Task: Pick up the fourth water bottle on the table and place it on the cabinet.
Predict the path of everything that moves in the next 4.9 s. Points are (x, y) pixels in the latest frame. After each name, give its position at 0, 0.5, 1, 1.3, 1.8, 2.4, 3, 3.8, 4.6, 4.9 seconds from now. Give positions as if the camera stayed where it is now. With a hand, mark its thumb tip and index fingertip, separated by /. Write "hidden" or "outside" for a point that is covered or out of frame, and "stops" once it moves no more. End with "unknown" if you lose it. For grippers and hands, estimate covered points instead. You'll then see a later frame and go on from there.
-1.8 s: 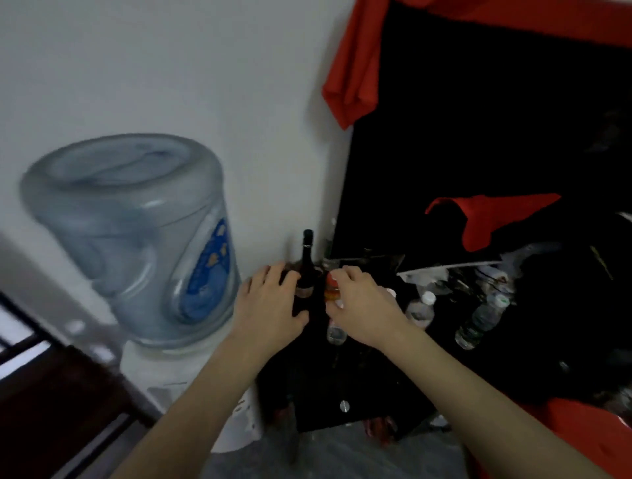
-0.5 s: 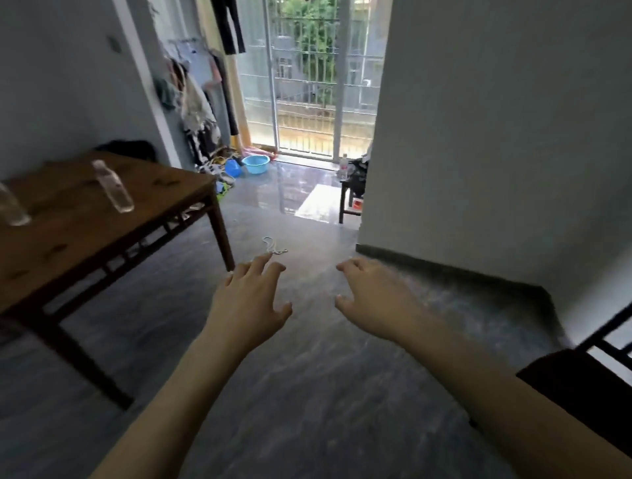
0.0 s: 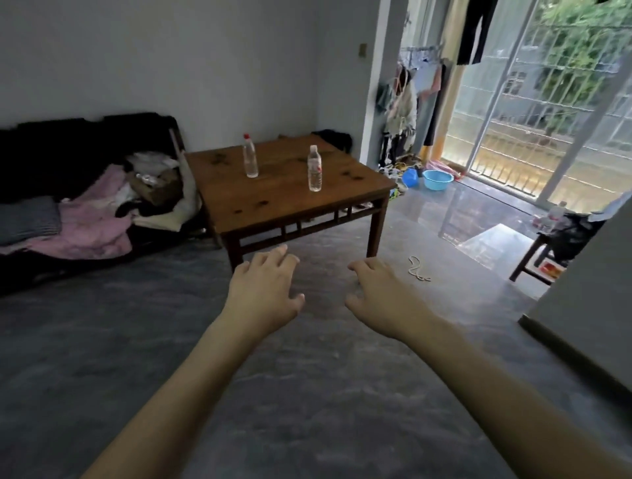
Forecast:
clear water bottle with white cap and red label: (315, 170) (315, 170) (315, 170) (315, 170) (315, 170) (315, 170) (315, 170) (314, 166) (323, 136) (325, 135)
left hand: (306, 293)/(296, 252) (315, 279)/(302, 245) (308, 224)/(298, 201) (309, 200)/(302, 183) (328, 174)/(321, 163) (325, 165)/(316, 159) (321, 171)/(303, 164) (321, 170)/(310, 162) (328, 138)/(318, 132) (330, 137)/(321, 131)
right hand: (347, 292)/(350, 264) (344, 268)/(344, 247) (327, 212)/(327, 199) (325, 190)/(326, 182) (343, 166)/(343, 164) (337, 159)/(335, 156) (322, 161)/(319, 160) (321, 165)/(319, 169) (325, 154)/(321, 161) (327, 151)/(323, 158)

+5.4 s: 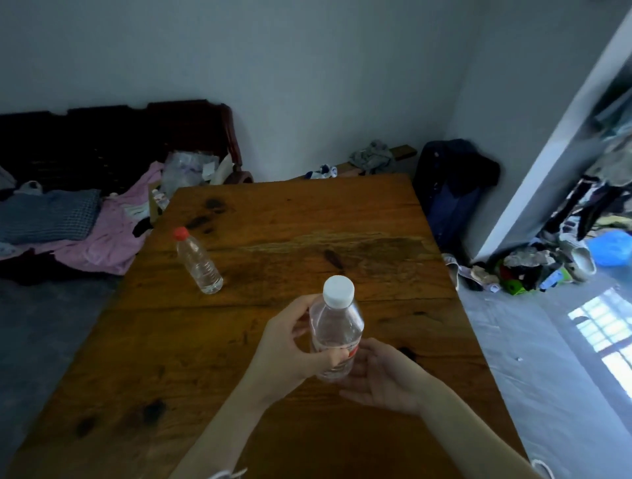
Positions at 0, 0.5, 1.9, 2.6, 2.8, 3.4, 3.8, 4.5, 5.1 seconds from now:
clear water bottle with white cap and red label: (336, 331) (442, 405) hidden hidden hidden hidden hidden hidden hidden
left hand: (346, 351)/(334, 299) (438, 435)/(463, 380) unknown
right hand: (352, 345)/(332, 357) (470, 442)/(423, 430) unknown

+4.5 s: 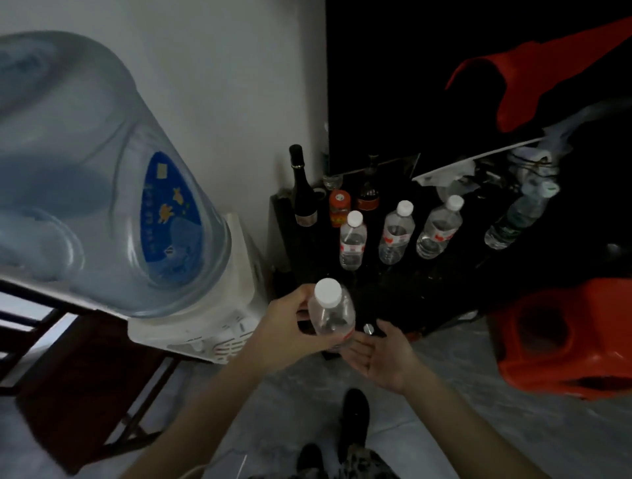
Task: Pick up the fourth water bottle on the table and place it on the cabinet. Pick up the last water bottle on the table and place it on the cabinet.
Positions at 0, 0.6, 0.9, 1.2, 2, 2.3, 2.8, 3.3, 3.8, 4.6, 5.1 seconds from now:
clear water bottle with white cap and red label: (332, 311) (327, 275) (323, 274) (326, 277) (323, 271) (323, 271) hidden hidden hidden hidden hidden
left hand: (347, 334)/(334, 289) (337, 290)/(326, 265) (328, 290)/(323, 262) (330, 295)/(324, 266) (303, 293)/(289, 266) (229, 367)/(196, 329) unknown
right hand: (373, 322)/(344, 339) (348, 288)/(336, 302) (342, 281)/(334, 296) (346, 280)/(340, 296) (343, 270)/(352, 250) (275, 336)/(271, 281) outside unknown

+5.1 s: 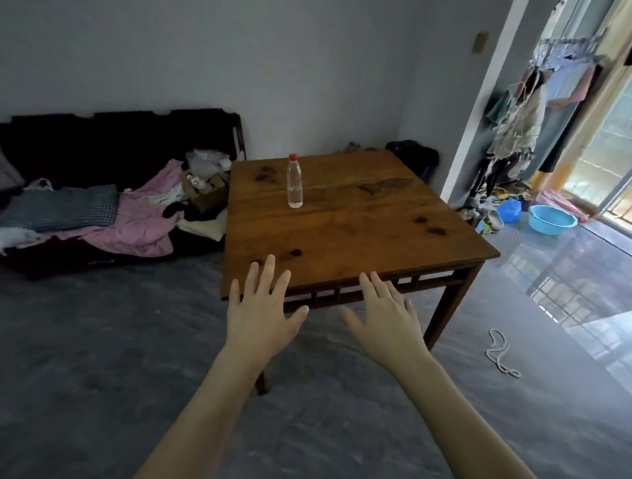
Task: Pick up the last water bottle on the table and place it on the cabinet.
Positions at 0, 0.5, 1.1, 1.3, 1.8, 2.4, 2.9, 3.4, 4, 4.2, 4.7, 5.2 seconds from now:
clear water bottle with red cap: (294, 183) (294, 183) (294, 183) (294, 183) (294, 183) (294, 183) (297, 171) (312, 147) (336, 138) (352, 139) (466, 174) outside
left hand: (306, 301)/(285, 264) (284, 231)/(263, 211) (292, 195)/(277, 182) (295, 187)/(281, 174) (291, 185)/(276, 175) (305, 177)/(285, 167) (305, 165)/(297, 157) (320, 142)/(314, 132) (342, 133)/(340, 123) (356, 134)/(359, 125) (471, 169)/(485, 157) outside
right hand: (341, 304)/(364, 269) (313, 229)/(322, 210) (316, 186)/(323, 174) (314, 179)/(320, 166) (308, 178)/(311, 167) (305, 186)/(307, 178) (310, 184)/(312, 185) (324, 168)/(316, 179) (351, 164)/(337, 178) (368, 172)/(351, 186) (473, 222)/(448, 231) outside

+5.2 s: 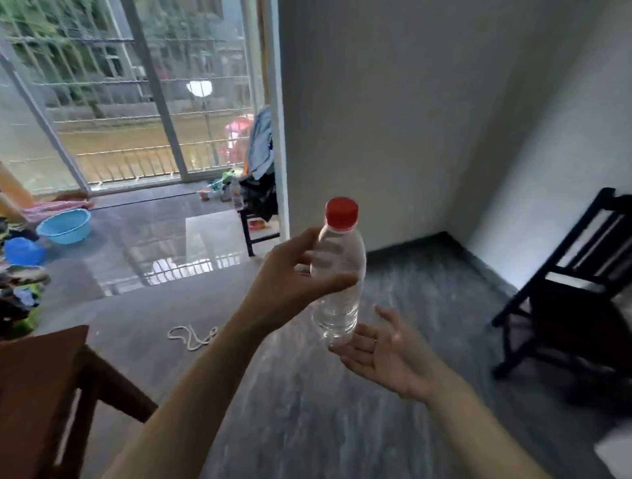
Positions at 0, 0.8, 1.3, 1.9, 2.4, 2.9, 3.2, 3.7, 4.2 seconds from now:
clear water bottle with red cap: (338, 274) outside outside outside outside outside outside outside outside
left hand: (359, 279)/(346, 236) outside outside unknown
right hand: (367, 309)/(336, 330) outside outside outside outside outside outside outside outside

